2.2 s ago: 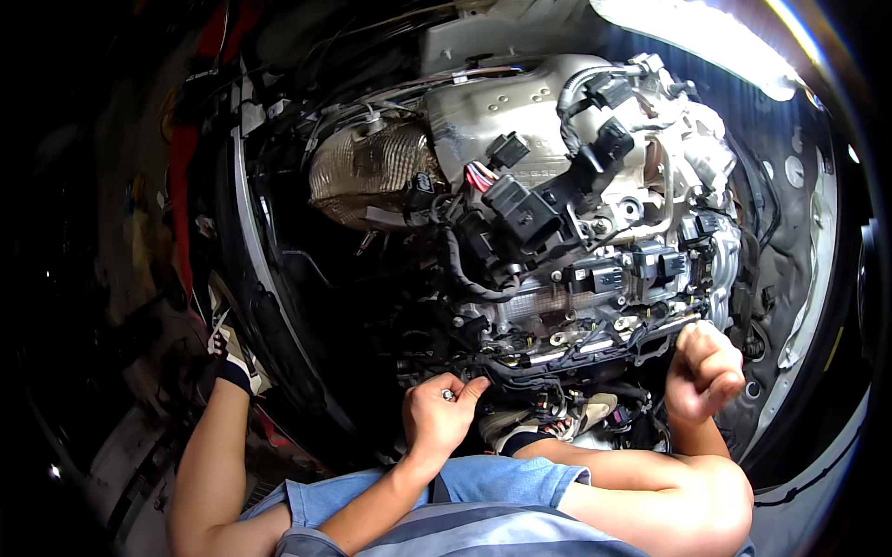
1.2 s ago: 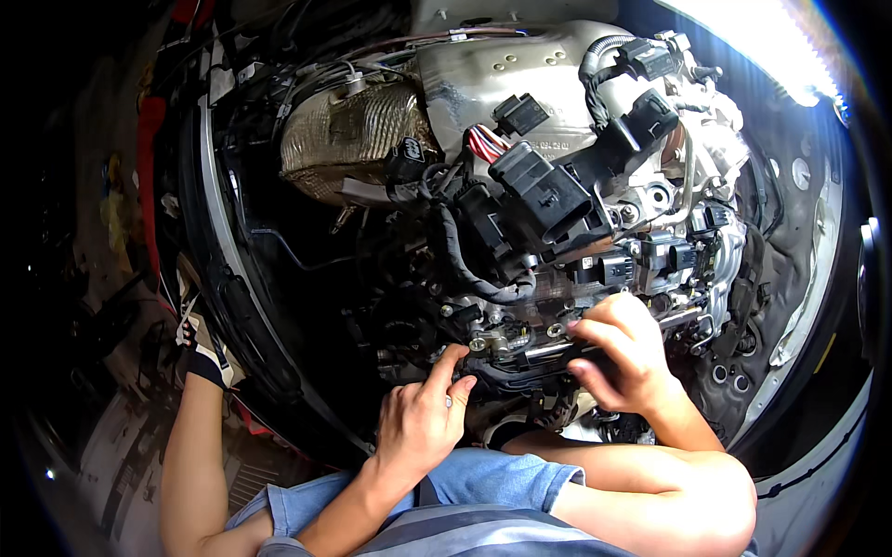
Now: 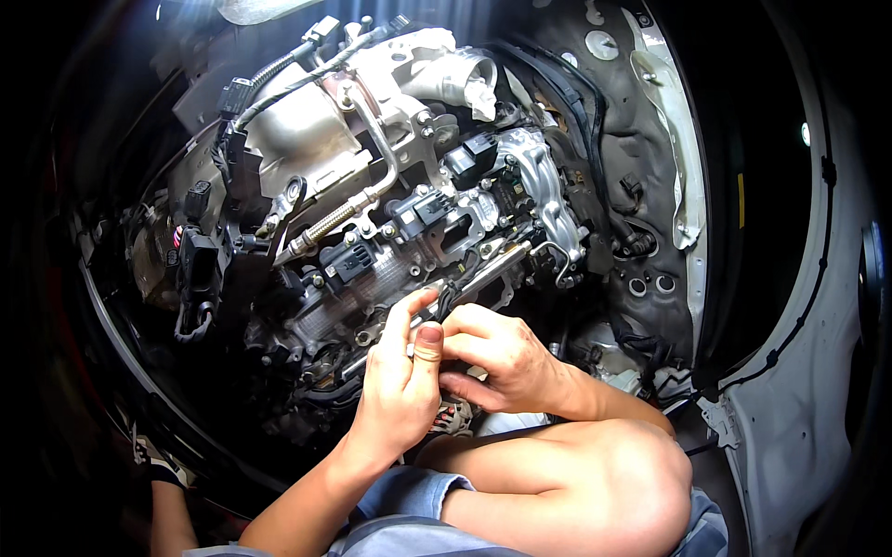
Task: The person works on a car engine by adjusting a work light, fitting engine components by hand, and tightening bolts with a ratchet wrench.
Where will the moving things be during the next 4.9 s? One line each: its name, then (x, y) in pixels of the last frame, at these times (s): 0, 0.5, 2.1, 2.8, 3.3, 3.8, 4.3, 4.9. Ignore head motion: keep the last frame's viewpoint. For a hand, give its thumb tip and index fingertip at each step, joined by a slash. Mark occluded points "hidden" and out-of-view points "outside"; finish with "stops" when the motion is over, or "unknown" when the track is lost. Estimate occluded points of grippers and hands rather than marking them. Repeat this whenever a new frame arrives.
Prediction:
silver socket-head bolt: (411, 348) hidden hidden hidden hidden (380, 396) (382, 412) (384, 432)
silver socket-head bolt: hidden hidden hidden hidden (437, 380) (425, 296) (424, 296) hidden
left hand: (436, 320)/(427, 297) (480, 269)/(460, 260) (473, 257)/(465, 250) (469, 273)/(460, 239) (447, 385)/(429, 328) (405, 375)/(403, 357) (429, 410)/(444, 385) (401, 448)/(370, 365)
right hand: (442, 382)/(435, 351) (515, 268)/(519, 260) (496, 260)/(496, 251) (479, 282)/(490, 260) (454, 390)/(452, 373) (436, 309)/(436, 294) (440, 308)/(436, 295) (426, 443)/(402, 429)

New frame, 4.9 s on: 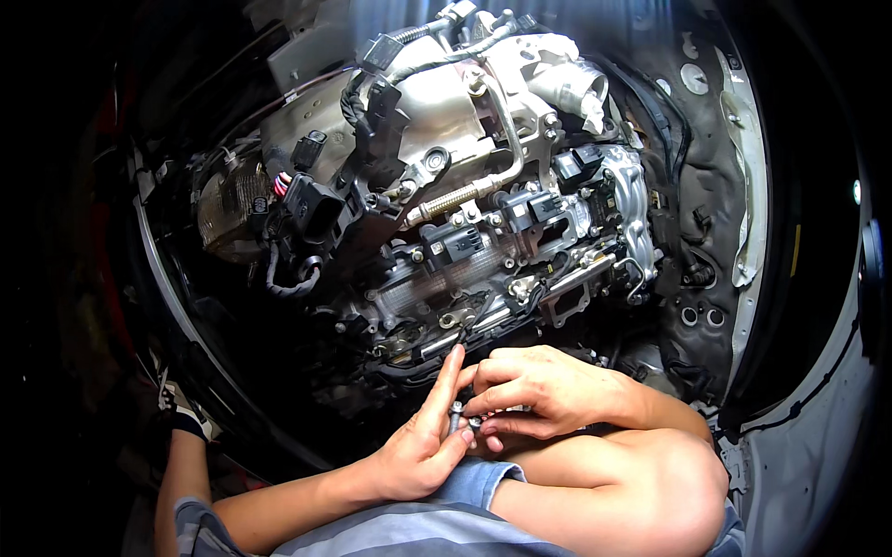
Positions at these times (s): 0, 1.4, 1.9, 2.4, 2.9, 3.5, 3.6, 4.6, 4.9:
silver socket-head bolt: (454, 415) (369, 340) (364, 344) (368, 352) (378, 352) (390, 352) (389, 351) (402, 344) (404, 345)
silver socket-head bolt: (474, 422) (447, 320) hidden hidden hidden hidden hidden hidden hidden
left hand: (468, 433)/(453, 346) (379, 339)/(385, 307) (370, 341)/(382, 320) (367, 352)/(367, 339) (365, 357)/(373, 343) (370, 363)/(380, 355) (370, 363)/(380, 355) (375, 367)/(394, 361) (373, 368)/(387, 364)
right hand: (494, 431)/(474, 414) (471, 331)/(482, 328) (460, 330)/(462, 312) (455, 315)/(454, 310) (416, 381)/(398, 346) (418, 388)/(391, 364) (417, 388)/(390, 364) (423, 396)/(415, 381) (422, 394)/(415, 380)

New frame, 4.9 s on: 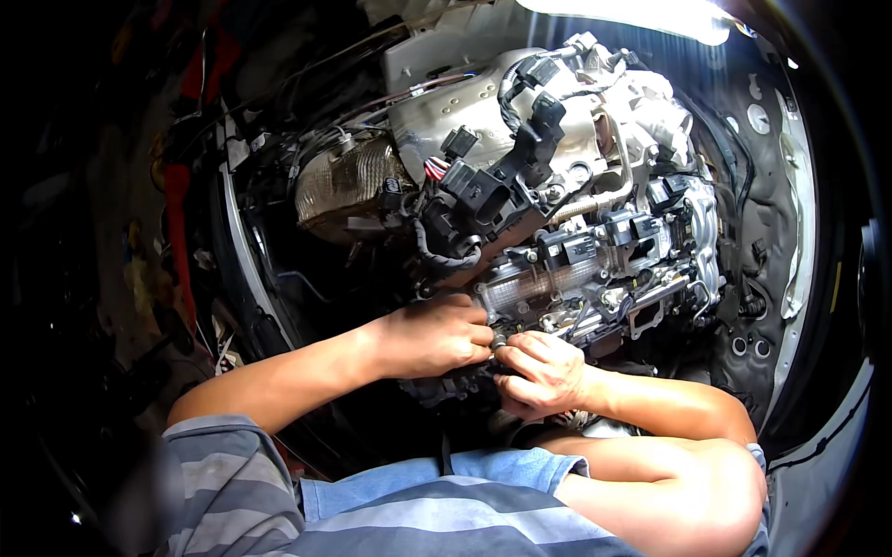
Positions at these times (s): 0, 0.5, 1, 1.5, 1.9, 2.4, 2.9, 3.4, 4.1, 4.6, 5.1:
chrome ratchet wrench with extension: hidden hidden (205, 70) (205, 70) (205, 70) (199, 68) (139, 274) (669, 318) (703, 291) (640, 339) (714, 212)
left hand: (465, 359)/(477, 356) (461, 355)/(468, 348) (479, 358)/(487, 350) (416, 337)/(436, 327) (198, 132)/(205, 112) (185, 116)/(192, 105) (145, 265)/(135, 238) (605, 310)/(645, 275) (611, 300)/(640, 264) (612, 375)/(607, 370) (713, 230)/(709, 208)
right hand: (506, 389)/(505, 374) (500, 388)/(502, 371) (509, 381)/(514, 373) (513, 379)/(508, 360) (562, 411)/(556, 387) (446, 469)/(443, 432) (194, 459)/(152, 364) (683, 328)/(682, 351) (693, 291)/(705, 298) (708, 271)/(685, 278) (714, 293)/(714, 286)

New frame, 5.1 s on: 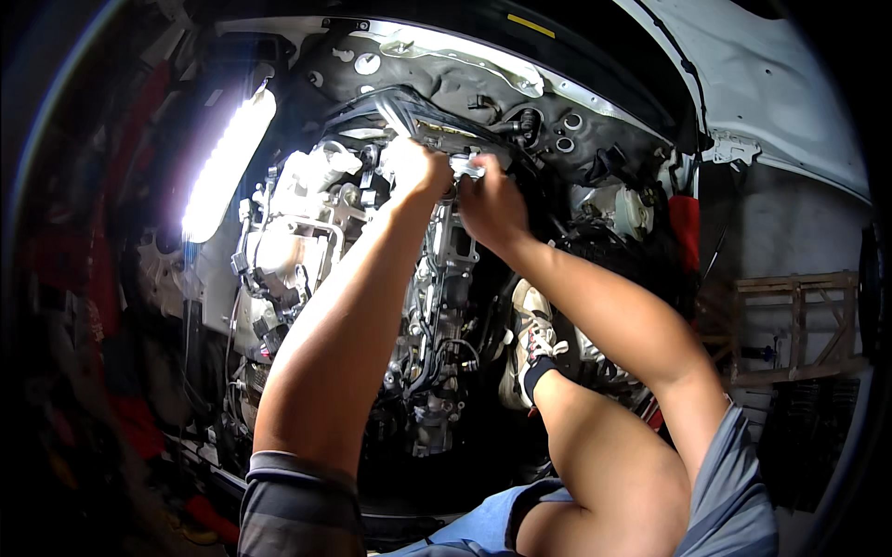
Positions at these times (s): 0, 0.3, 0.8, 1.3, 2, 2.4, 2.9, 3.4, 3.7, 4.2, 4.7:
chrome ratchet wrench with extension: (415, 142) (492, 177) (381, 278) (385, 156) (476, 196) (464, 187) (467, 188) (528, 246) (526, 217) (529, 213) (449, 205)
left hand: (427, 150)/(413, 145) (498, 223)/(503, 198) (336, 344)/(301, 317) (431, 327)/(411, 293) (445, 341)/(432, 310) (458, 284)/(437, 254) (452, 212)/(454, 197) (447, 211)/(448, 205) (449, 215)/(449, 204) stops
right hand: (467, 172)/(466, 168) (518, 248)/(523, 207) (395, 269)/(395, 234) (374, 179)/(396, 166) (469, 211)/(494, 190) (454, 176)/(479, 181) (456, 197)/(473, 179) (440, 208)/(468, 207) (464, 211)/(467, 210) (470, 215)/(475, 214) (469, 202)/(472, 198)

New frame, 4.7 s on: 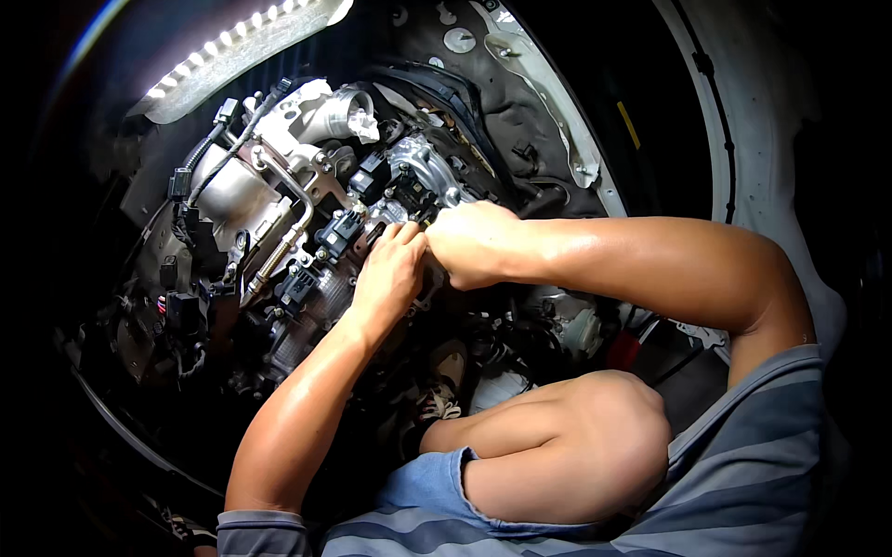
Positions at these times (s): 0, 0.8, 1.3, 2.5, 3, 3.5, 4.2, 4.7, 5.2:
chrome ratchet wrench with extension: (431, 240) (450, 185) (462, 154) (488, 171) (493, 290) (501, 274) (509, 269) (504, 266) (475, 139)
right hand: (454, 254)/(460, 251) (445, 260)/(450, 258) (443, 254)/(447, 248) (454, 254)/(454, 244) (431, 258)/(435, 266) (440, 252)/(443, 251) (446, 254)/(449, 258) (452, 251)/(454, 251) (458, 244)/(458, 234)

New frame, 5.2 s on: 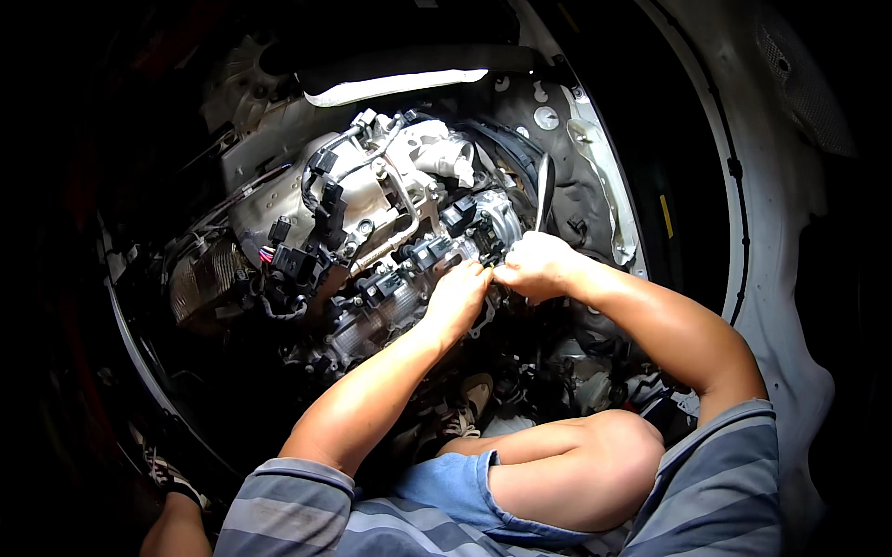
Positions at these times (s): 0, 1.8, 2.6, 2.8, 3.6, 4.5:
chrome ratchet wrench with extension: (542, 209) (536, 351) (501, 272) (494, 278) (542, 341) (543, 338)
right hand: (512, 290)/(513, 282) (496, 293)/(503, 296) (502, 300)/(507, 301) stops

